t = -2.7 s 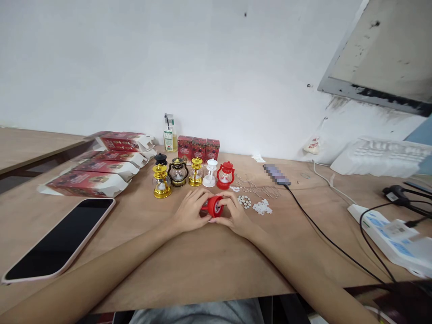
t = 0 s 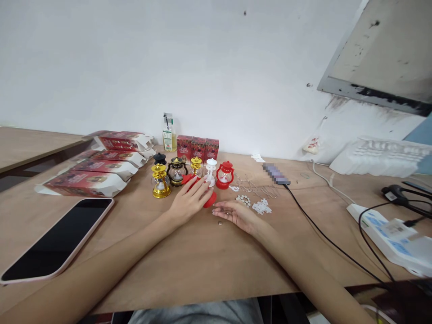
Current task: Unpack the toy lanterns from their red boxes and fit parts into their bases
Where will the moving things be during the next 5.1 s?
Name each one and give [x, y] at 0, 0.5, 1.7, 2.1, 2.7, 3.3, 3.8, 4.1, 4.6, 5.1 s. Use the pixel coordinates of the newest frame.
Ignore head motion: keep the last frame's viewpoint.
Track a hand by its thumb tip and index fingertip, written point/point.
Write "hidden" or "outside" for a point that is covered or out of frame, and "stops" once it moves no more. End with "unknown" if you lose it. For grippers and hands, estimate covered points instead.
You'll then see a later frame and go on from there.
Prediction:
red toy lantern: [200, 191] [189, 183] [183, 184] stops
slim metal utility knife: hidden hidden hidden hidden hidden hidden hidden [335, 217] [326, 212] [298, 214]
left hand: [204, 196]/[213, 192] [197, 196]/[202, 192] [205, 207]/[210, 200] [207, 207]/[210, 197] [208, 208]/[207, 205] stops
right hand: [221, 205]/[216, 206] [211, 218]/[217, 219] [234, 195]/[229, 195] [231, 196]/[232, 192] [227, 198]/[228, 194] [230, 195]/[229, 191] [296, 210]/[293, 208] [350, 233]/[353, 234] [323, 208]/[327, 216] [292, 206]/[292, 200]

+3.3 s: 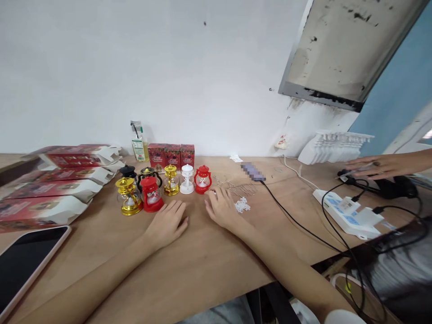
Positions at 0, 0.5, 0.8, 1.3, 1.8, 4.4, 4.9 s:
red printed lantern box: [188, 155] [188, 155] [188, 155] [188, 155] [188, 155] [194, 198] [199, 202]
slim metal utility knife: hidden hidden [302, 204] [296, 201] [273, 207] stops
left hand: [187, 217]/[186, 214] [186, 217]/[187, 215] [187, 217]/[186, 214] [186, 217]/[186, 214] [185, 217]/[187, 215] [184, 183]/[199, 179] [188, 198]/[191, 191]
right hand: [208, 200]/[207, 196] [269, 204]/[268, 202] [315, 216]/[317, 216] [294, 198]/[297, 205] [268, 200]/[267, 195] [186, 220]/[200, 197] [196, 214]/[204, 196]

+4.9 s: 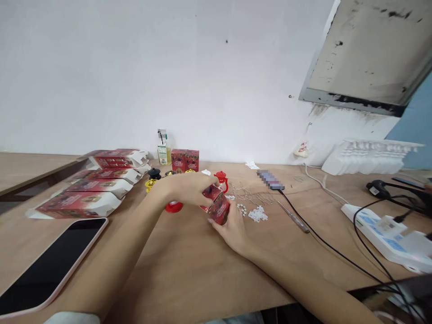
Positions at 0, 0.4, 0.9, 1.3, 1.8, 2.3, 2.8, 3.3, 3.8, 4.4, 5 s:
red printed lantern box: [217, 206] [220, 207] [221, 205] [225, 200] [226, 196] [228, 196] [226, 198] [224, 200] [222, 202] [224, 204] [218, 203]
antique bronze toy lantern: hidden hidden hidden hidden hidden hidden hidden [217, 191] [215, 194] [215, 195] [213, 168]
left hand: [209, 201]/[212, 195] [214, 205]/[213, 194] [212, 201]/[213, 185] [217, 185]/[226, 169] [216, 169]/[228, 165] [205, 167]/[211, 162] [221, 182]/[220, 187] [212, 184]/[211, 190] [204, 194]/[225, 188] [210, 200]/[210, 194] [214, 156]/[202, 153]
right hand: [213, 218]/[222, 201] [218, 215]/[225, 197] [214, 215]/[225, 198] [217, 211]/[229, 197] [217, 211]/[232, 196] [219, 212]/[234, 196] [219, 208]/[233, 193] [217, 210]/[231, 194] [216, 215]/[230, 195] [215, 218]/[228, 198] [214, 213]/[225, 198]

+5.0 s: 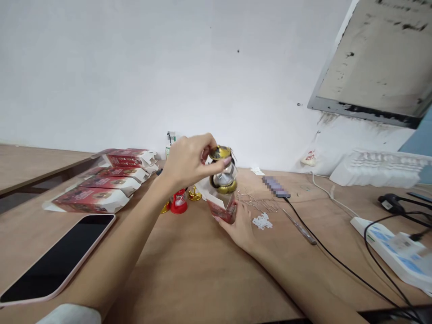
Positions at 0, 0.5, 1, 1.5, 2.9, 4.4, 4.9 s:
red printed lantern box: [223, 206] [248, 188] [251, 190] [253, 190] [261, 181] [267, 181] [263, 212]
antique bronze toy lantern: [223, 171] [202, 164] [210, 193] [203, 202] stops
left hand: [224, 159]/[212, 156] [206, 150]/[191, 151] [216, 184]/[202, 181] [207, 199]/[201, 193] [235, 191]/[252, 177] [238, 191]/[255, 188] [237, 197]/[266, 187]
right hand: [219, 216]/[230, 202] [239, 197]/[241, 193] [255, 189]/[245, 189] [251, 192]/[241, 193] [268, 184]/[254, 182] [272, 181]/[265, 178] unknown

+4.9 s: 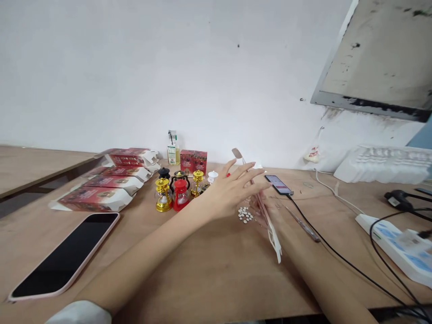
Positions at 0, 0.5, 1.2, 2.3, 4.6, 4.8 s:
red printed lantern box: [265, 210] [210, 158] [126, 161] stops
left hand: [238, 195]/[267, 184] [199, 158]/[208, 135] [135, 166]/[120, 159] unknown

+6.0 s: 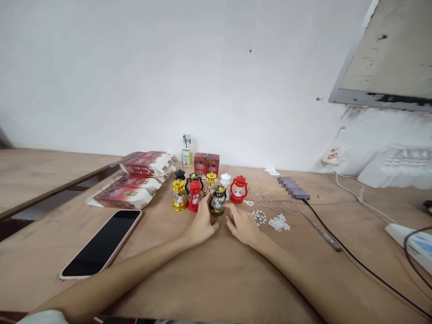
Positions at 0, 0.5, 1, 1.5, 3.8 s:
antique bronze toy lantern: [217, 201] [222, 207] [224, 217] [225, 218] [213, 214]
left hand: [217, 223]/[213, 194] [224, 219]/[218, 209] [215, 207]/[212, 214] [216, 207]/[214, 214] [223, 220]/[216, 205]
right hand: [230, 218]/[224, 208] [239, 209]/[245, 219] [247, 198]/[246, 213] [246, 200]/[245, 214] [312, 214]/[327, 226]

